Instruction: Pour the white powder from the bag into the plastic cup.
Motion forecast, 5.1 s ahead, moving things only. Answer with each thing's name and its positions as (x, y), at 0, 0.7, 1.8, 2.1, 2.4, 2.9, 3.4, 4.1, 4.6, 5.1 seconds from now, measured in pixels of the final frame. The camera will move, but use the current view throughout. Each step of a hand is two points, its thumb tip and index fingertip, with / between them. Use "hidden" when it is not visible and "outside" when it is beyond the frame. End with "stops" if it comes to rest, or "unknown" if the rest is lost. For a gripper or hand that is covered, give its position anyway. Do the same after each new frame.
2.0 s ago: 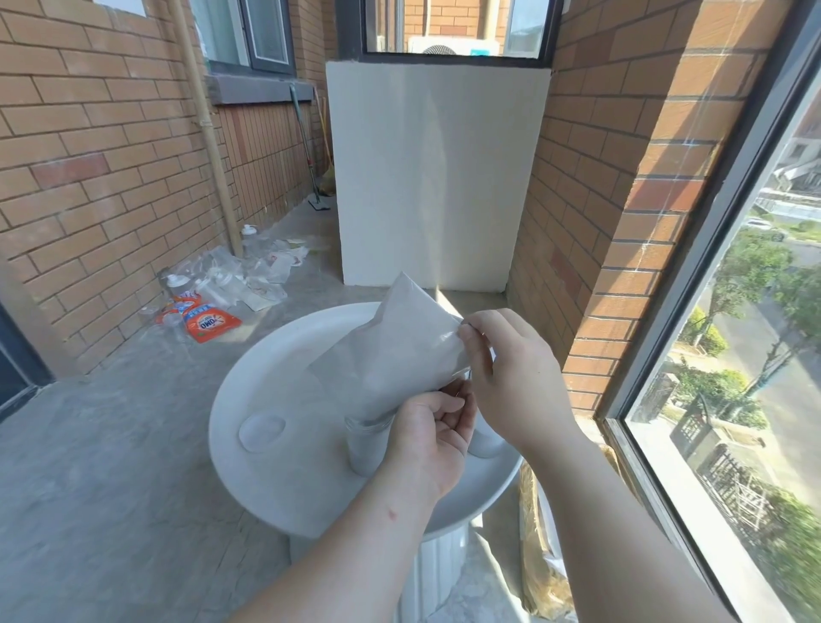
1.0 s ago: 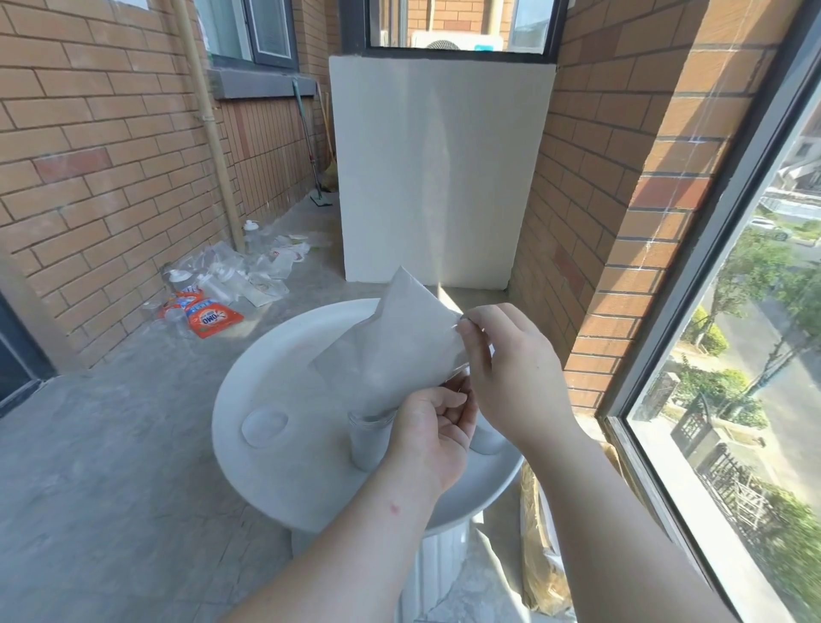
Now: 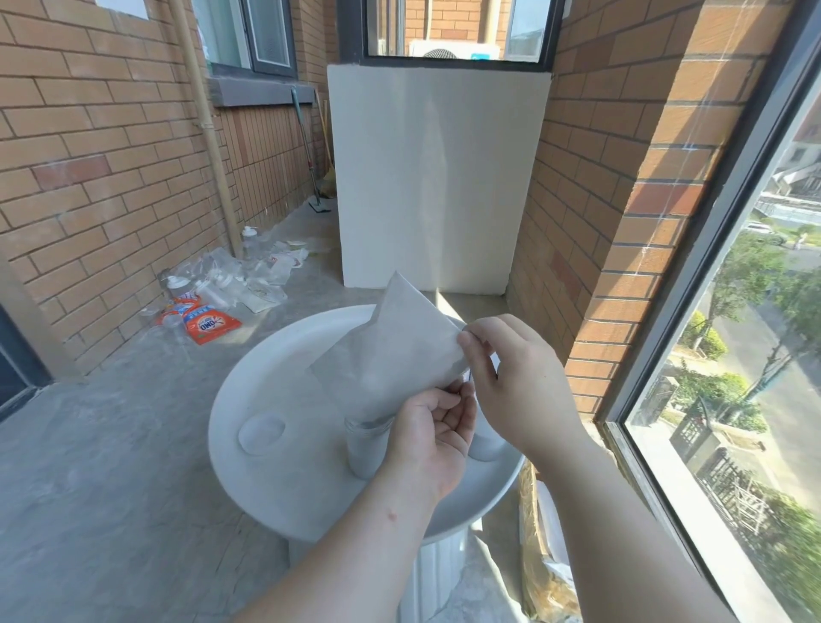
white plastic bag: (390, 352) (386, 353) (388, 350) (389, 350) (387, 349) (388, 350) (387, 350) (375, 348) (369, 343) (374, 352)
left hand: (463, 406)/(466, 382) (463, 408)/(460, 385) (459, 399)/(462, 377) (462, 399)/(464, 376) (458, 397)/(464, 377) (458, 397)/(463, 376) (459, 398)/(464, 376) (454, 415)/(449, 380) (449, 419)/(438, 377) (447, 426)/(444, 397)
right hand: (472, 330)/(468, 345) (471, 323)/(466, 337) (484, 344)/(479, 354) (478, 350)/(479, 358) (477, 347)/(478, 354) (474, 345)/(476, 354) (470, 343)/(475, 352) (446, 325)/(441, 333) (429, 316)/(423, 324) (416, 317)/(416, 332)

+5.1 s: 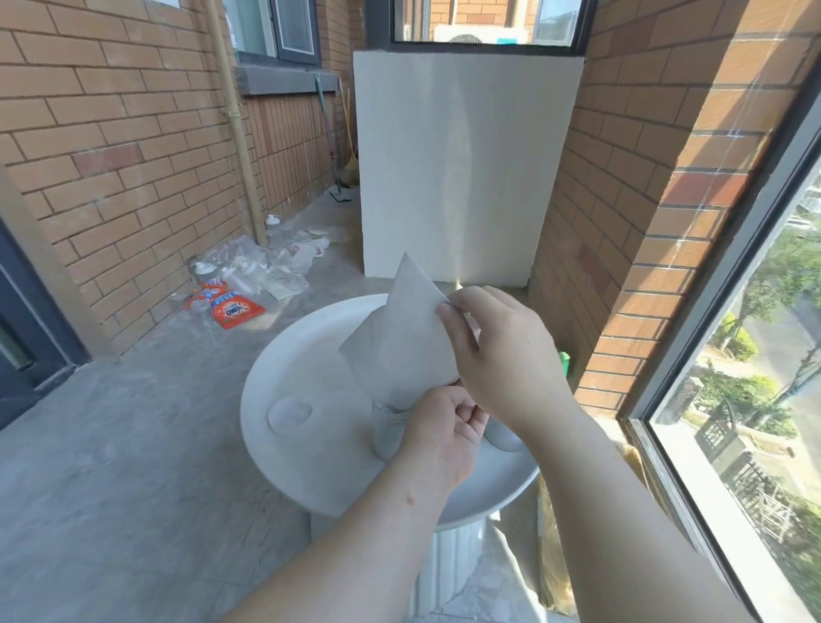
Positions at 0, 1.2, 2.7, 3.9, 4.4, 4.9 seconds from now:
white plastic bag: (405, 338) (393, 336) (389, 337) (403, 329) (428, 333) (588, 351)
left hand: (475, 413)/(474, 385) (483, 418)/(475, 385) (483, 425)/(477, 394) (483, 421)/(480, 390) (471, 423)/(474, 391) (545, 356)/(549, 353)
right hand: (450, 303)/(449, 318) (442, 286)/(437, 304) (444, 291)/(436, 309) (459, 288)/(453, 311) (500, 300)/(480, 306) (648, 410)/(642, 400)

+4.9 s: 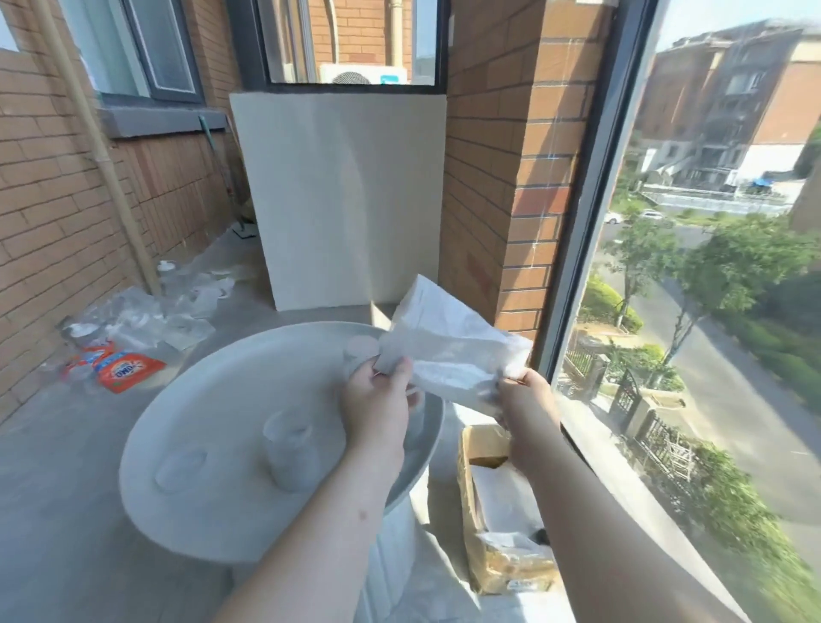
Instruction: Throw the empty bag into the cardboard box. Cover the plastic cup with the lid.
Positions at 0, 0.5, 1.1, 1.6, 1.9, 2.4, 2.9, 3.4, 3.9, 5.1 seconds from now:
white plastic bag: (449, 349) (570, 459) (529, 495) (506, 500) stops
translucent plastic cup: (291, 450) (291, 450) (291, 450) (291, 450) (291, 450) (291, 450) (290, 449) (294, 427) (309, 429) (322, 426)
round translucent lid: (181, 469) (181, 469) (181, 469) (181, 469) (181, 469) (202, 446) (224, 422) (247, 397) (296, 393) (312, 393)
left hand: (405, 360)/(408, 357) (549, 442)/(557, 440) (510, 507)/(526, 496) (520, 436)/(539, 422) (491, 372)/(500, 367) (220, 432)/(218, 416) (197, 463)/(184, 450) (261, 430)/(249, 375) (313, 388)/(299, 386) (324, 372)/(309, 396)
right hand: (500, 389)/(494, 382) (604, 471)/(604, 445) (585, 505)/(562, 495) (568, 436)/(552, 432) (506, 378)/(497, 373) (316, 429)/(313, 383) (274, 479)/(285, 430) (271, 463)/(289, 425) (288, 455)/(302, 419) (296, 458)/(316, 426)

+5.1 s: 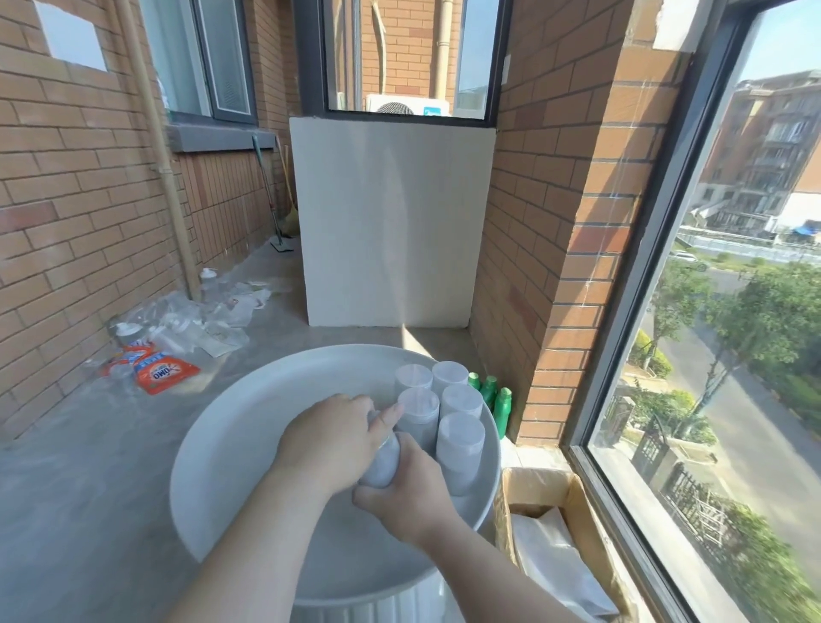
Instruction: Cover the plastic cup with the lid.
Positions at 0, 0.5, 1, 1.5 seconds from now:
translucent plastic cup: (380, 460) (387, 463) (392, 468) (412, 480)
round translucent lid: (375, 424) (385, 431) (388, 440) (414, 445)
left hand: (394, 405)/(372, 427) (394, 437)/(394, 436) (413, 439)/(388, 439) (430, 456)/(410, 430)
right hand: (356, 494)/(376, 460) (362, 508)/(366, 485) (373, 511)/(378, 492) (426, 507)/(458, 500)

